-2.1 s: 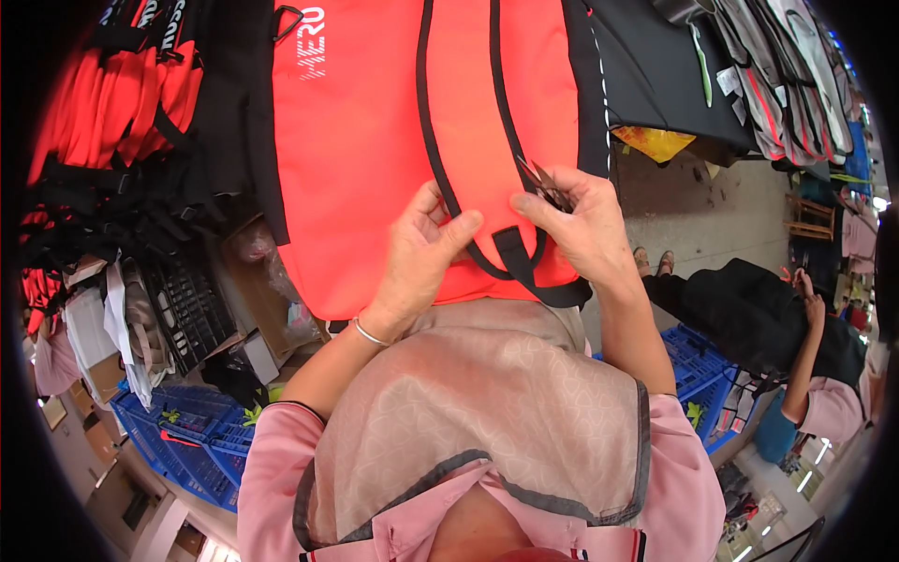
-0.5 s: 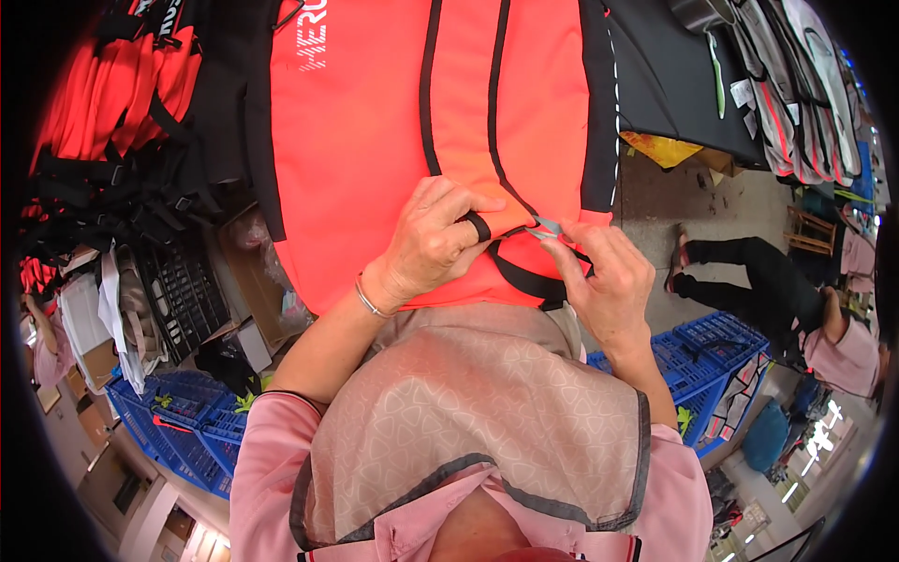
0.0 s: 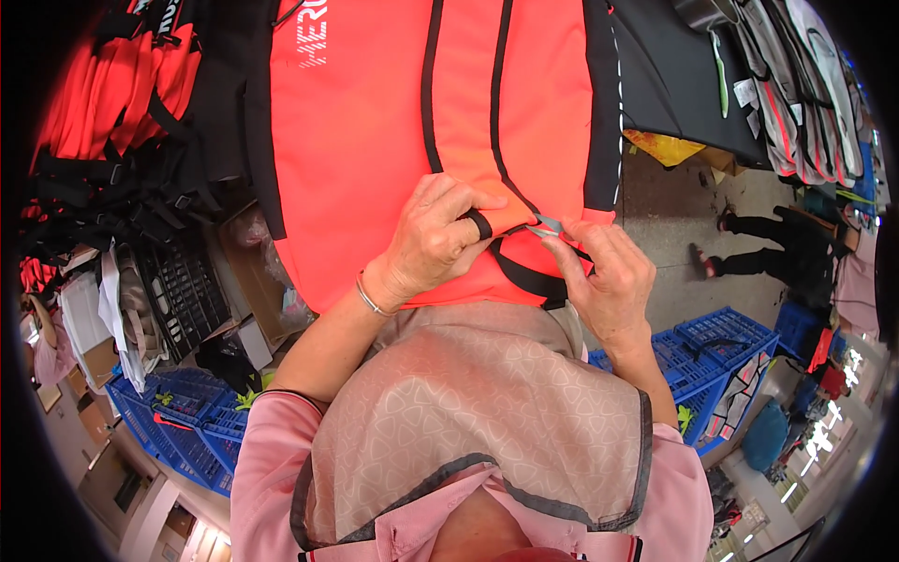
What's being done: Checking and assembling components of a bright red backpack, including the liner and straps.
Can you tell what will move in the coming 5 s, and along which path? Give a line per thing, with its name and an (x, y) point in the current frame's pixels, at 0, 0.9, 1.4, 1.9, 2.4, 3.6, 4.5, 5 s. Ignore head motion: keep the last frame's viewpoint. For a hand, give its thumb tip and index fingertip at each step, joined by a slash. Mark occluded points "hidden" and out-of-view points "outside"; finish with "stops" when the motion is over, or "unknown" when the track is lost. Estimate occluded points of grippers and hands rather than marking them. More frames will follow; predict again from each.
bright red HERO backpack: (433, 98) (434, 95) (434, 98) (437, 95) (435, 96) (437, 99) (444, 114) (438, 117)
metal thread snips: (558, 233) (572, 212) (565, 212) (553, 202) (559, 193) (548, 194) (637, 229) (503, 228)
left hand: (490, 229)/(483, 231) (503, 224)/(510, 201) (500, 229)/(508, 205) (513, 224)/(495, 218) (511, 203)/(508, 195) (510, 199)/(508, 199) (475, 260)/(526, 234) (461, 197)/(482, 181)
right hand: (553, 243)/(570, 229) (558, 220)/(573, 209) (549, 219)/(568, 209) (543, 204)/(548, 190) (546, 193)/(556, 177) (541, 199)/(562, 192) (606, 212)/(611, 220) (512, 243)/(528, 220)

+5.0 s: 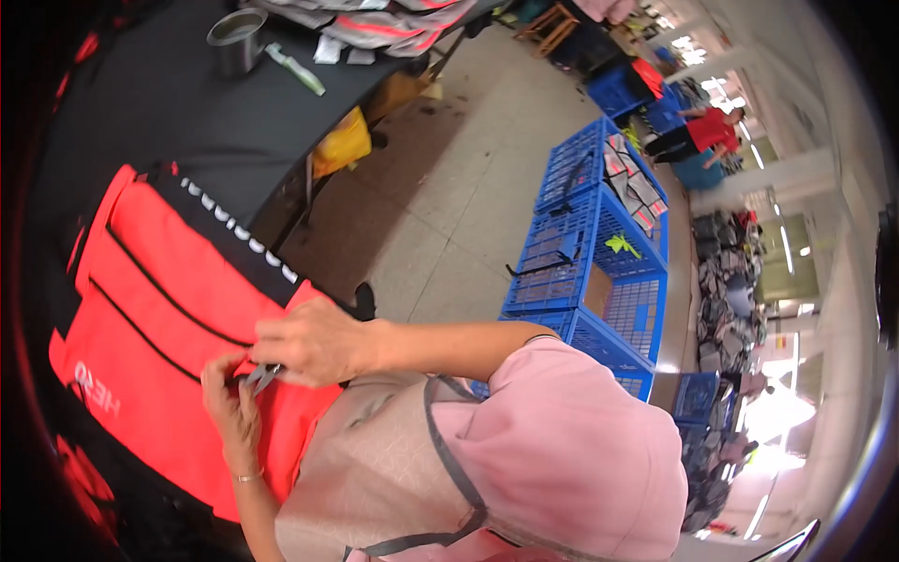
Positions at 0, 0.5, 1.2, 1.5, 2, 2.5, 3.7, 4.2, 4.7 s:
bright red HERO backpack: (190, 344) (183, 331) (169, 353) (168, 343) (177, 352) (187, 343) (181, 342) (178, 342) (163, 343)
metal thread snips: (263, 377) (232, 257) (276, 266) (112, 193) (119, 208) (86, 246) (86, 301) (89, 286) (58, 222)
left hand: (244, 376)/(238, 356) (255, 333)/(243, 313) (203, 343)/(171, 307) (246, 321)/(199, 280) (102, 350)/(87, 335) (100, 331)/(91, 336) (89, 322)/(96, 332) (88, 319)/(93, 326) (57, 321)/(80, 314)
right hand: (281, 375)/(266, 357) (208, 288)/(221, 287) (279, 294)/(261, 284) (95, 216)/(104, 212) (113, 222)/(121, 212) (82, 265)/(88, 257) (88, 303)/(84, 289) (89, 289)/(86, 276) (48, 250)/(51, 226)

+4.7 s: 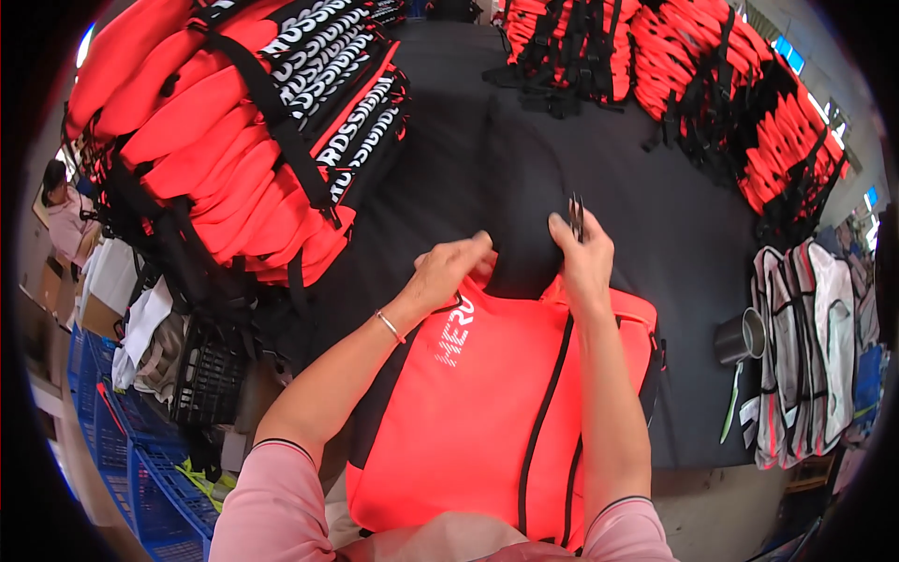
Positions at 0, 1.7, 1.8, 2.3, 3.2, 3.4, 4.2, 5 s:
bright red HERO backpack: (503, 400) (509, 419) (506, 420) (504, 414) (489, 431) (488, 440) stops
metal thread snips: (576, 221) (541, 475) (532, 473) (522, 468) (542, 475) (470, 513) (513, 496) (499, 520)
left hand: (485, 239)/(487, 261) (486, 463)/(499, 447) (485, 464)/(502, 452) (480, 463)/(497, 449) (403, 497)/(416, 498) (428, 498)/(432, 510) (455, 521)/(463, 504) (466, 527)/(452, 522)
right hand: (552, 216)/(562, 202) (539, 478)/(548, 467) (529, 478)/(540, 468) (518, 473)/(527, 467) (520, 474)/(527, 457) (447, 515)/(441, 497) (485, 505)/(506, 474) (495, 527)/(508, 515)

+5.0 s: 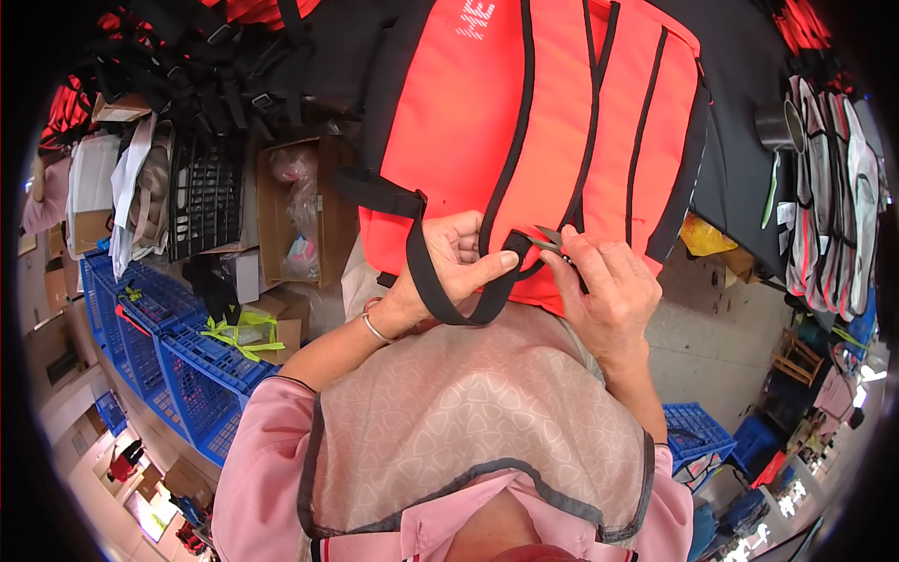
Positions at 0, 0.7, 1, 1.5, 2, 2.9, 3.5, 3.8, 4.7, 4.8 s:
bright red HERO backpack: (531, 133) (529, 135) (529, 137) (547, 127) (543, 127) (537, 125) (539, 126) (540, 130) (527, 108) (522, 102)
metal thread snips: (556, 243) (559, 240) (584, 224) (571, 198) (576, 258) (569, 255) (584, 242) (575, 249) (611, 226) (611, 221)
left hand: (515, 257)/(496, 254) (516, 251)/(520, 234) (516, 258)/(518, 235) (508, 236)/(517, 234) (506, 227)/(510, 232) (506, 227)/(499, 234) (512, 229)/(516, 220) (505, 223)/(509, 223) (554, 203)/(530, 188) (555, 199)/(528, 185)
right hand: (550, 257)/(569, 231) (545, 249)/(562, 229) (556, 219)/(583, 185) (538, 189)/(553, 159) (568, 269)/(591, 253) (563, 266)/(581, 249) (572, 250)/(585, 243) (563, 259)/(579, 245) (605, 177)/(606, 186) (605, 171)/(606, 176)

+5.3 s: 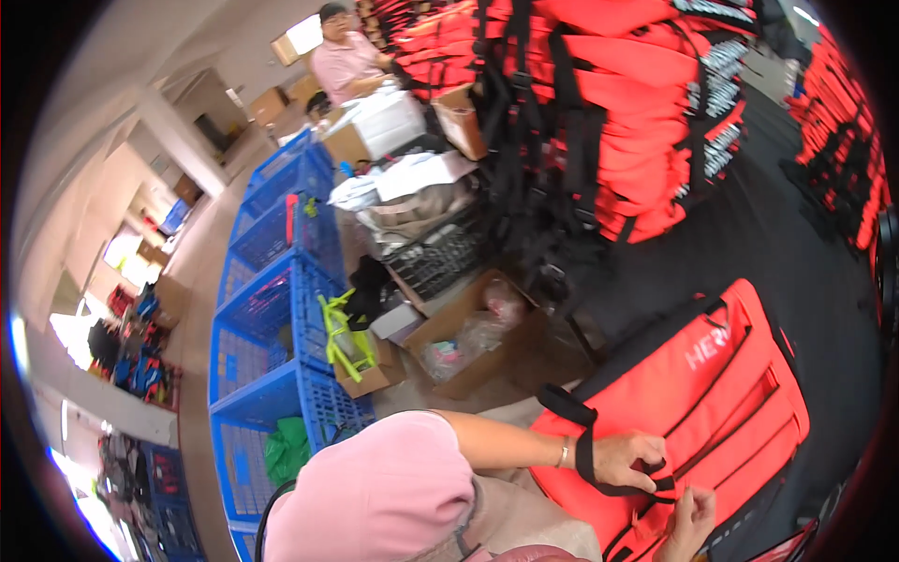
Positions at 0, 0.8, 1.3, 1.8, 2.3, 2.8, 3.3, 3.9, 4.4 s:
bright red HERO backpack: (681, 426) (677, 423) (679, 423) (664, 427) (663, 429) (664, 426) (666, 427) (658, 433) (658, 429)
metal thread snips: (672, 496) (693, 461) (751, 528) (690, 485) (692, 475) (705, 483) (758, 518) stops
left hand: (648, 491)/(642, 472) (666, 460)/(671, 453) (668, 457)/(668, 450) (669, 466)/(675, 457) (667, 468)/(670, 461) (662, 469)/(665, 462) (567, 453)/(570, 439) (432, 462)/(435, 468) outside
right hand: (688, 490)/(687, 492) (679, 452)/(700, 446) (748, 507)/(743, 509) (684, 484)/(695, 489) (688, 474)/(695, 484) (686, 464)/(701, 459) (760, 496)/(779, 491) (758, 506)/(762, 502) (750, 513)/(747, 511)

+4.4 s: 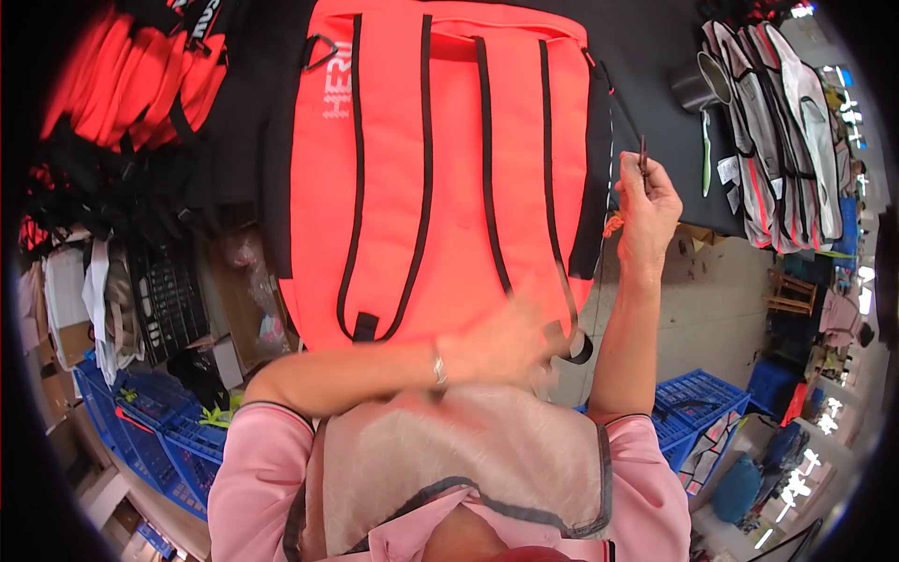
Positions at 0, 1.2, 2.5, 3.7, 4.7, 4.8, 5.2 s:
bright red HERO backpack: (442, 176) (437, 182) (427, 178) (441, 178) (433, 191) (434, 193) (426, 191)
metal thread snips: (643, 162) (591, 188) (520, 72) (528, 69) (300, 110) (319, 93) (341, 54)
left hand: (543, 368)/(572, 325) (471, 216)/(502, 172) (282, 237)/(288, 220) (270, 112)/(257, 109) (319, 122)/(272, 95) (322, 121)/(277, 93) (322, 116)/(275, 89)
right hand: (627, 157)/(622, 156) (564, 183)/(593, 176) (488, 78)/(514, 30) (502, 72)/(523, 25) (318, 102)/(300, 92) (320, 93)/(306, 84) (332, 76)/(345, 41)

